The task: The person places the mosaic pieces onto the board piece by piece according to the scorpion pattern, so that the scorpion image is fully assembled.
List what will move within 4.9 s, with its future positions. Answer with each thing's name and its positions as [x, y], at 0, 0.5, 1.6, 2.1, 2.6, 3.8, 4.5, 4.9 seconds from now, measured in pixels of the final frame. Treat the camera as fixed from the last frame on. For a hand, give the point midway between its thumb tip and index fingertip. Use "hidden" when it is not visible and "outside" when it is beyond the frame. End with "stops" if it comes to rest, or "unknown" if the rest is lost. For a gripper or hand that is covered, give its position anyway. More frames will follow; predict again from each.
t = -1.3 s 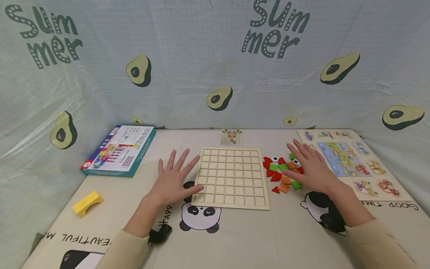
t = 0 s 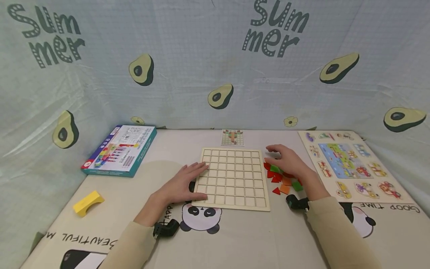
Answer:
red quarter-circle tile: [268, 160] [268, 160] [268, 159] [261, 161] [255, 162] stops
right hand: [263, 154] [262, 160] [263, 159] [259, 158] [254, 160] [253, 158] [263, 165] [263, 167]

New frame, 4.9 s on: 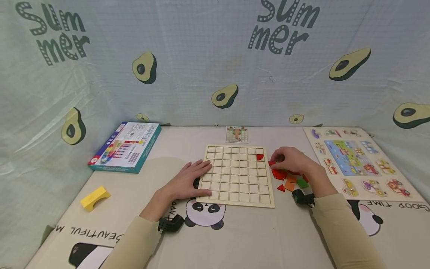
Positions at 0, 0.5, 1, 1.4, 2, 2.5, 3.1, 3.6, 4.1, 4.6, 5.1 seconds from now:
red quarter-circle tile: [271, 163] [271, 157] [264, 152] [253, 151] stops
green square tile: [300, 154] [300, 154] [300, 154] [300, 154] [300, 154] [300, 154] hidden hidden [299, 155] [298, 154] [282, 148]
right hand: [268, 165] [266, 158] [260, 153] [250, 148] [249, 148] [249, 150] [257, 147] [280, 147] [294, 155] [294, 152] [279, 146]

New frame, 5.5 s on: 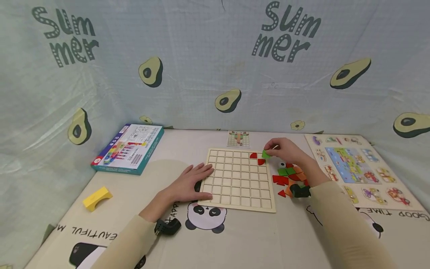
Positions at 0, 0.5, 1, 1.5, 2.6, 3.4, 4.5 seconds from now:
green square tile: [266, 155] [254, 159] stops
right hand: [263, 151] [250, 156] [250, 159] [249, 160] [275, 161] [285, 164] [291, 169]

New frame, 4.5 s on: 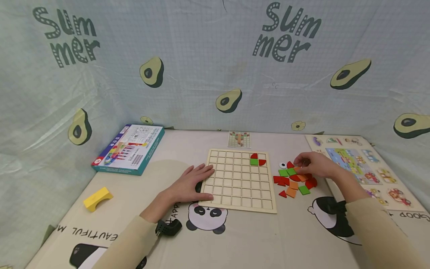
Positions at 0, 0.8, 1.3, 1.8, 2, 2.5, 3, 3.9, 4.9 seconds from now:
red quarter-circle tile: [290, 165] [290, 164] [285, 159] [268, 155] [262, 156] [251, 158] [245, 160] stops
right hand: [291, 169] [287, 165] [281, 159] [265, 156] [259, 156] [247, 157] [241, 160] [246, 155] [277, 165]

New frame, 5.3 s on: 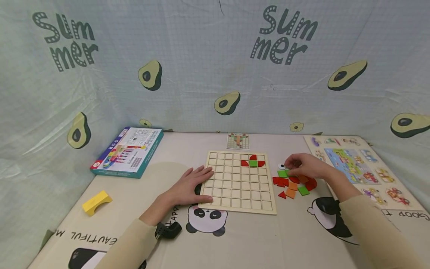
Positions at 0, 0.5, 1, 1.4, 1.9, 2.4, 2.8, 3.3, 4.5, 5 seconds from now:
round white eye tile: [282, 166] [282, 166] [282, 166] [282, 166] [282, 166] [282, 166] [280, 166] [274, 161] [249, 156] [245, 156]
right hand: [283, 171] [284, 174] [288, 172] [293, 173] [292, 172] [279, 166] [276, 167] [270, 161] [246, 154] [242, 154]

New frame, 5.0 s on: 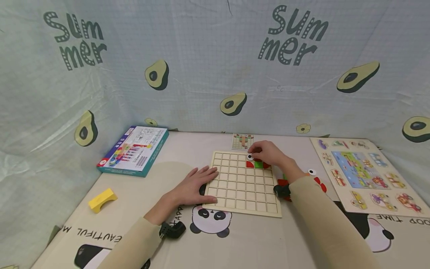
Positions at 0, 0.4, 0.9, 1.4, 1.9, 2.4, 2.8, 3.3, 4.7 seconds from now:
orange square tile: [305, 175] [305, 175] [305, 175] [305, 175] [305, 175] [305, 175] [306, 176] [301, 171] [242, 162]
right hand: [247, 154] [247, 155] [254, 153] [270, 157] [286, 168] [300, 177] [300, 178] [295, 171] [238, 160]

